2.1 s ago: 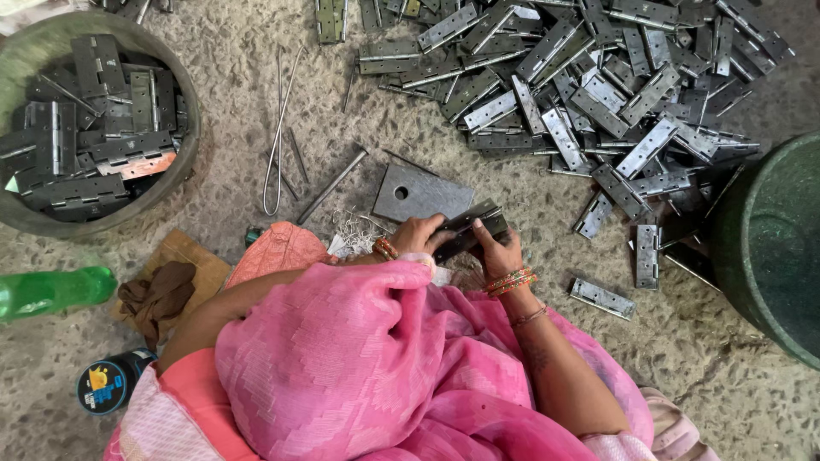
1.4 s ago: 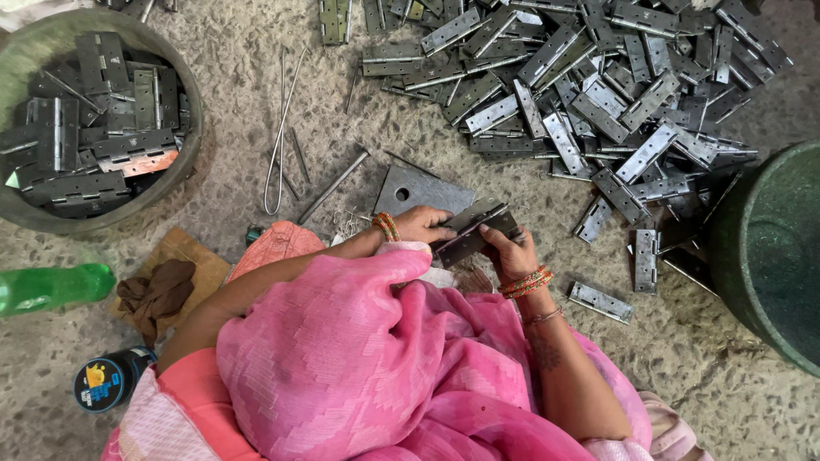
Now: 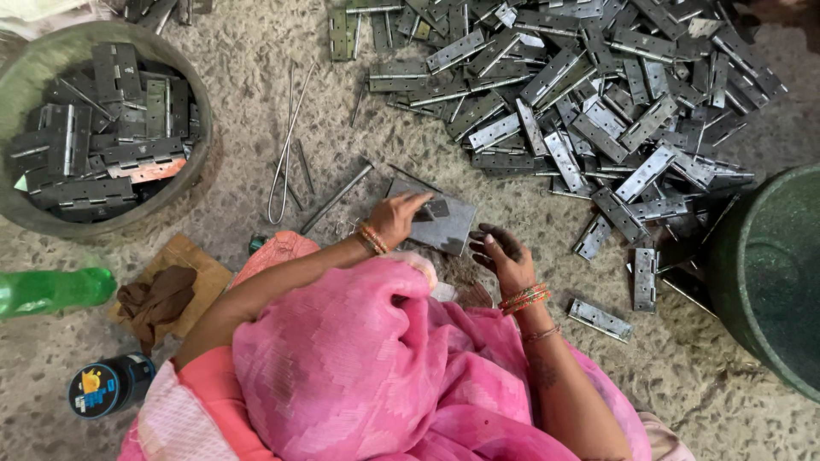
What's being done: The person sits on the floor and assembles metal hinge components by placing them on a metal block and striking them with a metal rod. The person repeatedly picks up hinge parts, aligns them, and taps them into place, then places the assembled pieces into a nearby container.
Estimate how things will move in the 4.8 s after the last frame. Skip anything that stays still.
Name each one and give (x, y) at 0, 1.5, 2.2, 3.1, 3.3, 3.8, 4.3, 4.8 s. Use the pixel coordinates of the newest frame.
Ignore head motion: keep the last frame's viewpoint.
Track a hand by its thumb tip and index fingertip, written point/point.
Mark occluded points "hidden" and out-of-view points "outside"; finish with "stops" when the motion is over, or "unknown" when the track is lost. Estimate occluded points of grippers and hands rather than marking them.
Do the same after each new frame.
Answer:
dark steel hinge: (432, 209) (71, 129) stops
shiny steel hinge: (493, 132) (493, 132) (493, 132) (480, 140) (452, 164) (443, 109) (461, 215) (482, 232)
left hand: (412, 202)/(431, 192) (330, 146)/(335, 153) (413, 146)/(407, 133) (460, 176)/(451, 153) (438, 190)/(431, 180) (422, 168)/(412, 148) (431, 246)/(432, 231) (460, 247)/(446, 244)
right hand: (488, 239)/(481, 227) (513, 240)/(506, 232) (511, 245)/(506, 234) (493, 257)/(488, 248) (487, 257)/(481, 249) (468, 264)/(464, 256) (473, 253)/(467, 249) (483, 246)/(481, 243)

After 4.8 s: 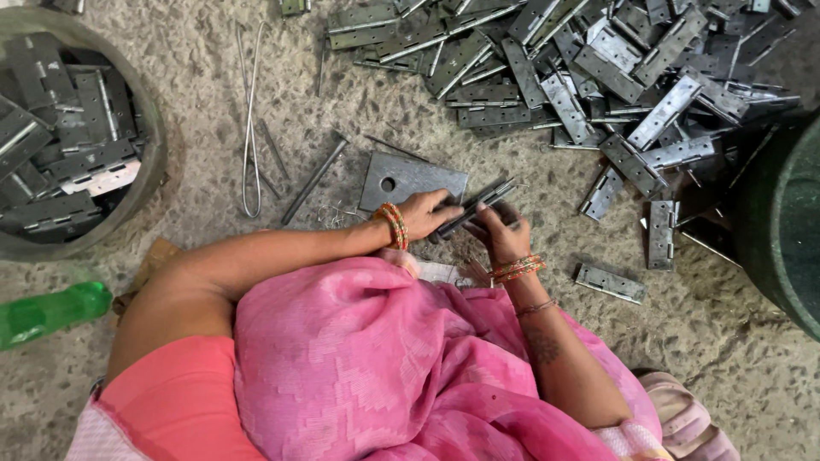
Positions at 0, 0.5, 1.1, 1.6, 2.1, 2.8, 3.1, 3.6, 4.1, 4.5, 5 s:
shiny steel hinge: (471, 210) (454, 205) (445, 188) stops
olive-tinted steel hinge: (483, 95) (483, 95) (483, 95) (483, 95) (483, 95) (372, 34) (384, 157) (468, 211) (479, 202) (464, 203) (456, 206)
left hand: (458, 210)/(444, 207) (446, 197)/(448, 202) (440, 160)/(442, 136) (465, 127)/(489, 89) (456, 117)/(464, 103) (375, 72)/(358, 46) (376, 181)/(372, 164) (439, 229)/(437, 211) (456, 217)/(452, 204) (441, 194)/(446, 196) (441, 199)/(438, 201)
right hand: (483, 208)/(481, 204) (479, 209)/(480, 190) (479, 223)/(479, 205) (480, 228)/(480, 211) (475, 229)/(475, 212) (477, 216)/(476, 200) (478, 216)/(477, 201) (474, 204)/(466, 204) (477, 205)/(480, 190) (477, 213)/(480, 207) (474, 213)/(473, 210)

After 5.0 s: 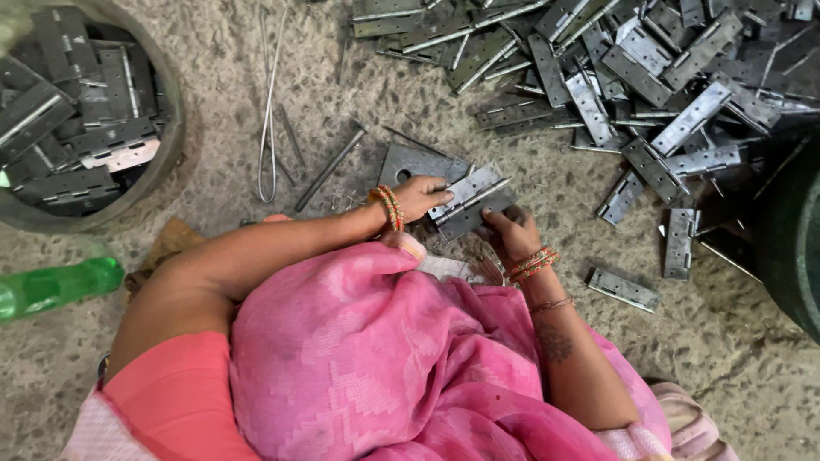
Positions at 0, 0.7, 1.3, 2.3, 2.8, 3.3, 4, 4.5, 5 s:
olive-tinted steel hinge: (470, 202) (454, 193) stops
grey steel hinge: (512, 115) (512, 115) (512, 115) (512, 115) (512, 115) (432, 130) (400, 152) (446, 165) (490, 202)
left hand: (454, 196)/(450, 198) (437, 227)/(436, 202) (440, 193)/(437, 177) (470, 150)/(495, 115) (454, 128)/(470, 113) (404, 129)/(401, 134) (383, 150)/(370, 136) (434, 183)/(433, 172) (464, 207)/(456, 198)
right hand: (487, 211)/(486, 208) (471, 227)/(478, 202) (483, 220)/(486, 201) (475, 224)/(479, 205) (465, 216)/(469, 200) (463, 203)/(467, 186) (460, 198)/(465, 184) (481, 198)/(483, 188) (491, 194)/(492, 182)

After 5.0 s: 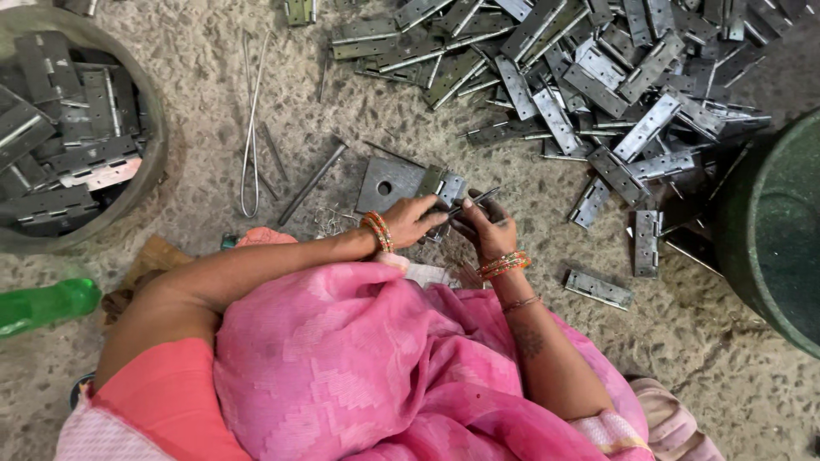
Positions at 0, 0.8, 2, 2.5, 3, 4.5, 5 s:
olive-tinted steel hinge: (441, 188) (441, 188) (441, 188) (441, 188) (441, 188) (441, 188) (457, 202)
grey steel hinge: (466, 207) (370, 117) (389, 163) (467, 205) (466, 210) (440, 206) (458, 219)
left hand: (445, 218)/(437, 210) (389, 149)/(377, 121) (400, 185)/(390, 177) (455, 228)/(445, 213) (440, 226)/(438, 217) (425, 228)/(420, 197) (442, 231)/(448, 210)
right hand: (470, 204)/(471, 194) (485, 208)/(479, 203) (477, 214)/(473, 205) (480, 204)/(479, 195) (474, 214)/(474, 191) (470, 225)/(474, 205) (467, 218)/(465, 214)

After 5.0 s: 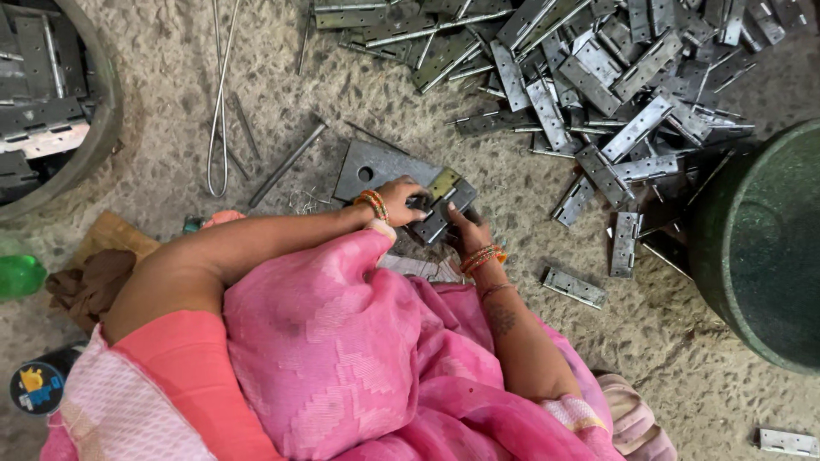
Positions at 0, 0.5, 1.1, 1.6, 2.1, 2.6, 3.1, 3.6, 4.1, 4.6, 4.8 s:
shiny steel hinge: (441, 211) (454, 198) (438, 188) (455, 175) (462, 174) (449, 177) (449, 176) (452, 180) (441, 169) (434, 169) (446, 179)
olive-tinted steel hinge: (442, 195) (447, 196) (400, 197) (396, 190) (392, 192) (378, 194) (391, 194) (397, 196) (397, 183) (384, 186) (397, 195)
grey steel hinge: (442, 211) (448, 197) (438, 188) (455, 175) (462, 174) (449, 177) (449, 176) (452, 180) (441, 169) (434, 169) (446, 179)
thick metal striking rod: (287, 165) (287, 165) (287, 165) (287, 165) (297, 155) (287, 136) (226, 163) (324, 137) (385, 214) (384, 207) (368, 184)
left hand: (423, 218)/(429, 196) (433, 210)/(430, 185) (420, 191)/(432, 162) (399, 190)/(408, 152) (330, 162)/(331, 153) (352, 130)/(342, 130) (398, 156)/(400, 119) (422, 156)/(427, 127) (429, 200)/(435, 191) (413, 202)/(419, 184) (418, 181)/(424, 163)
right hand: (449, 206)/(447, 201) (452, 203)/(459, 199) (427, 202)/(436, 171) (446, 167)/(453, 160) (453, 166)/(462, 154) (438, 167)/(448, 157) (428, 171)/(438, 157) (431, 173)/(440, 165) (438, 173)/(462, 150) (424, 171)/(435, 156) (427, 174)/(436, 157)

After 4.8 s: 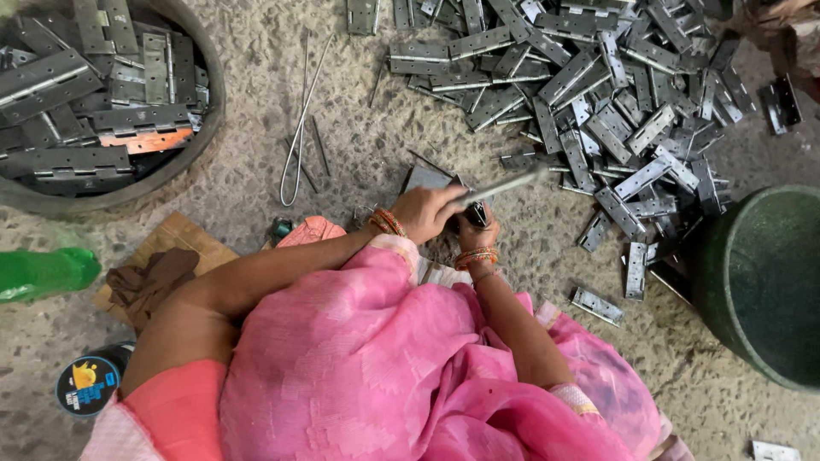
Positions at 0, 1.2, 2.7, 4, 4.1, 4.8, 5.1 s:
thick metal striking rod: (489, 191) (469, 201) (488, 180) (454, 189) (458, 182) (422, 150) (369, 161)
left hand: (461, 207)/(466, 192) (447, 214)/(451, 198) (446, 202)/(450, 182) (426, 203)/(428, 192) (433, 194)/(433, 184) (403, 170)/(401, 167) (354, 169)/(354, 168)

